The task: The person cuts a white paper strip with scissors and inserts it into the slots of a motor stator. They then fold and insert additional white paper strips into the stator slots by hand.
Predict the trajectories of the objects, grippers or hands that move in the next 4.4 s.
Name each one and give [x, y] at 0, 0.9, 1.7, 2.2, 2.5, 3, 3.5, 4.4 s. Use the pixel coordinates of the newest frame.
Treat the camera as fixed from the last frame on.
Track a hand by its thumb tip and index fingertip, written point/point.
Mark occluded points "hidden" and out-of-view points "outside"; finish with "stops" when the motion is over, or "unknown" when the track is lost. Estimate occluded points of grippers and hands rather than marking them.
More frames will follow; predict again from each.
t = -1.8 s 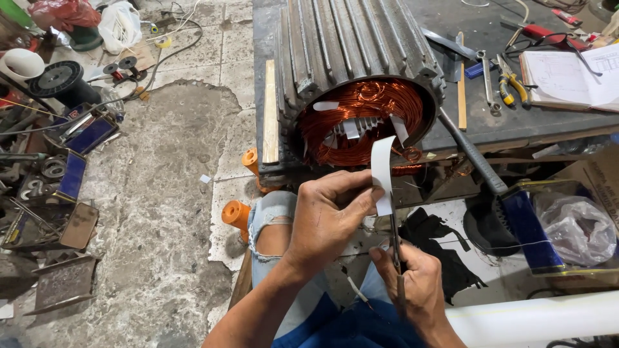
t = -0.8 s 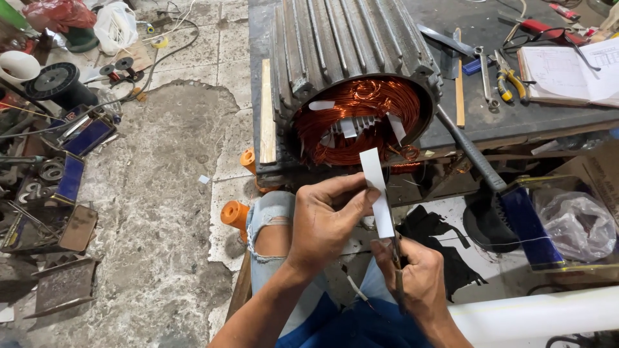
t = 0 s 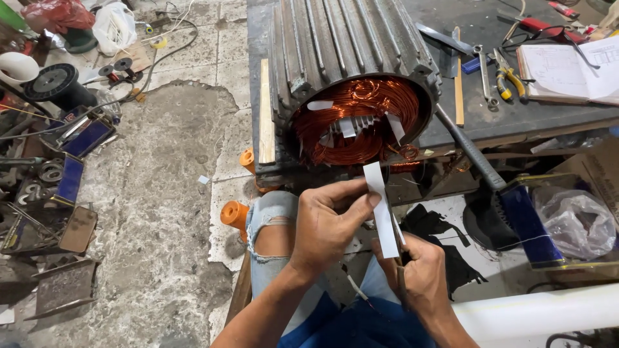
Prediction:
metal scissors: [399, 257] [421, 231] [489, 92] stops
white paper strip: [381, 210] [370, 220] [348, 191] [452, 170] [465, 98] [452, 101] stops
left hand: [379, 197]/[381, 178] [372, 213]/[376, 201] [347, 205]/[349, 193] [383, 197]/[376, 173] [364, 173]/[356, 147] [365, 173]/[363, 154] [357, 177]/[358, 169] [322, 158]/[268, 128]
right hand: [374, 242]/[402, 269] [397, 232]/[400, 239] [497, 102]/[490, 108] [460, 179]/[464, 168] [470, 110]/[475, 103] [426, 140]/[423, 132] [420, 146]/[427, 133] [400, 129]/[444, 94]

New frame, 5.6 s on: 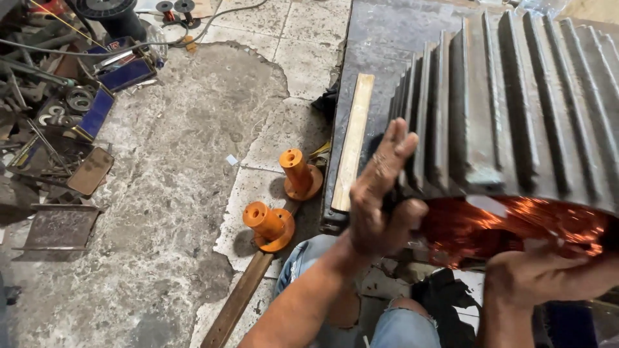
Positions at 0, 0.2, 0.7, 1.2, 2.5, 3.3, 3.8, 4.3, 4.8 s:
finned motor stator with copper windings: [513, 145] [496, 134] [535, 135] [519, 168] [531, 155] stops
left hand: [416, 201]/[407, 138] [385, 168]/[390, 110] [422, 192]/[418, 140] [420, 203]/[413, 141] [532, 285]/[498, 239] [540, 284]/[485, 258] [550, 288]/[502, 232] [537, 279]/[481, 252] [542, 272]/[508, 238]

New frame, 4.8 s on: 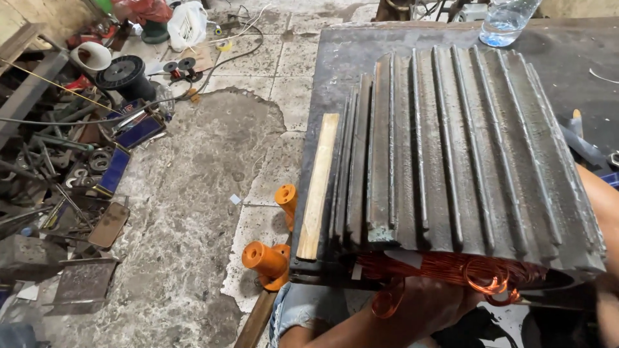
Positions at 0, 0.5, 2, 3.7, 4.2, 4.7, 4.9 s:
white paper strip: hidden hidden hidden outside outside [290, 346] outside
left hand: [498, 299]/[463, 264] [472, 283]/[444, 290] [484, 312]/[447, 252] outside outside outside/[234, 329] outside/[248, 330]
right hand: [416, 109]/[413, 95] [465, 156]/[463, 143] [526, 288]/[527, 269] [407, 224]/[391, 220] [392, 260]/[395, 225] [405, 265]/[401, 232] [418, 261]/[403, 244]

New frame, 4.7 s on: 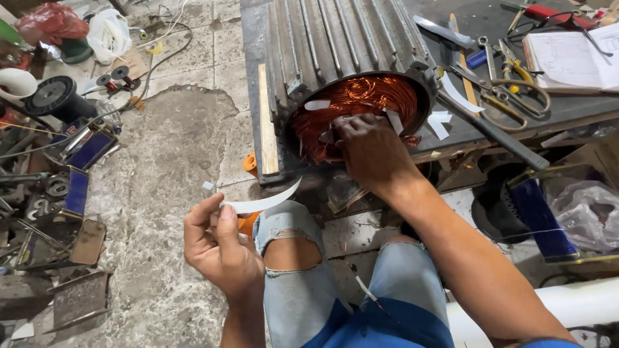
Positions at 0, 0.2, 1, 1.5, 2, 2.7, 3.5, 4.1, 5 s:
white paper strip: [266, 202] [276, 206] [332, 188] [361, 190] [392, 197] [415, 202] [416, 211] [413, 229] [400, 212]
left hand: [224, 210]/[220, 200] [238, 210]/[232, 199] [312, 189]/[311, 174] [349, 187]/[346, 174] [349, 172]/[326, 160] [392, 209]/[387, 188] [416, 216]/[417, 188] [406, 210]/[405, 206] [401, 204]/[401, 205]
right hand: [343, 141]/[335, 121] [354, 140]/[342, 134] [492, 170]/[488, 149] [426, 162]/[424, 148] [383, 201]/[391, 181] [412, 207]/[425, 186] [414, 214]/[419, 196] [404, 215]/[406, 207] [400, 219]/[397, 204]

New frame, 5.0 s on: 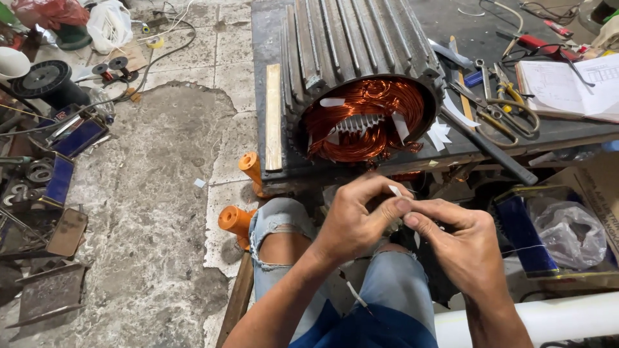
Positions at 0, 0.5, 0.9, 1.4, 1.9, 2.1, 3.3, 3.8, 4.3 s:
white paper strip: [406, 211] [409, 207] [404, 201] [401, 198] [397, 199] [402, 197] [414, 196] [424, 210] [427, 222]
left hand: [411, 201]/[409, 202] [418, 206]/[410, 209] [417, 205]/[408, 206] [421, 210]/[410, 206] [419, 211]/[411, 207] [422, 212]/[415, 212] [408, 194]/[399, 164] [425, 219]/[425, 178] [424, 222]/[422, 214]
right hand: [405, 219]/[402, 204] [410, 223]/[407, 210] [412, 223]/[406, 209] [413, 223]/[409, 214] [415, 223]/[411, 215] [418, 229]/[412, 221] [421, 217]/[428, 194] [420, 219]/[430, 203] [415, 221]/[427, 219]

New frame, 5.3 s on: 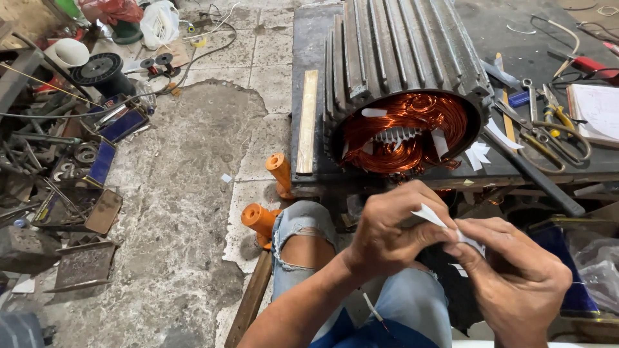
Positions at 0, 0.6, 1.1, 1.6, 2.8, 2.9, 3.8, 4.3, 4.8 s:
white paper strip: [447, 228] [438, 225] [433, 229] [447, 233] [458, 224] [460, 217] [515, 119] [528, 123] [528, 123]
left hand: [456, 235]/[451, 225] [462, 243]/[460, 227] [461, 243]/[457, 231] [459, 240]/[465, 238] [451, 227]/[444, 218] [452, 225]/[447, 203] [435, 216]/[437, 206] [441, 205]/[446, 194] [452, 224]/[456, 213]
right hand: [445, 238]/[454, 227] [447, 238]/[458, 233] [450, 237]/[460, 228] [453, 234]/[463, 232] [449, 246]/[443, 238] [458, 240]/[450, 237] [520, 151]/[521, 143] [480, 246]/[485, 232] [456, 231]/[465, 216]

